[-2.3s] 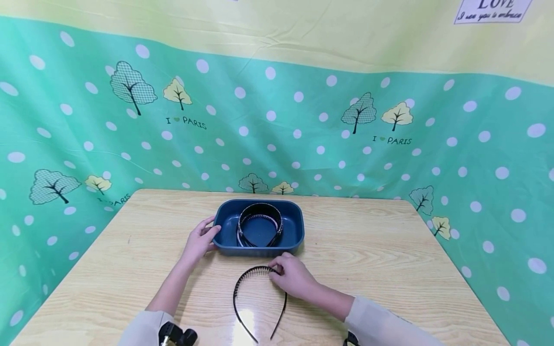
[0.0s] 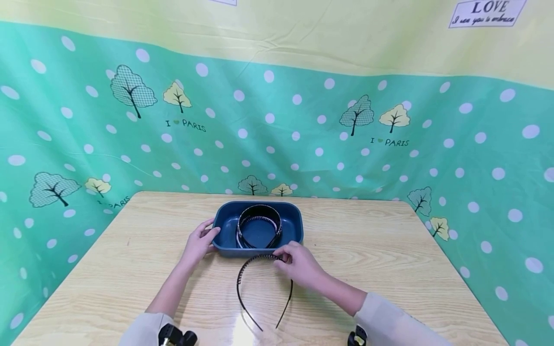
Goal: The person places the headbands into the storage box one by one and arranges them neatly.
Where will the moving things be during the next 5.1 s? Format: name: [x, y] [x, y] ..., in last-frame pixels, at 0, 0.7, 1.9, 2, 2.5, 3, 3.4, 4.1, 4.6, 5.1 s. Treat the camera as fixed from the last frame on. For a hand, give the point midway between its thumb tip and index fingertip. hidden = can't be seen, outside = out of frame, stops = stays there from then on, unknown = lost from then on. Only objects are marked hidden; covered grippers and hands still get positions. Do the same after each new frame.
black toothed headband: [265, 286] [267, 275] [267, 252] [267, 250] [268, 238] [267, 224] [266, 218] [267, 218] [264, 220] [261, 222]
right hand: [270, 262] [273, 252] [276, 233] [276, 231] [278, 220] [277, 208] [276, 202] [276, 201] [273, 203] [270, 205]

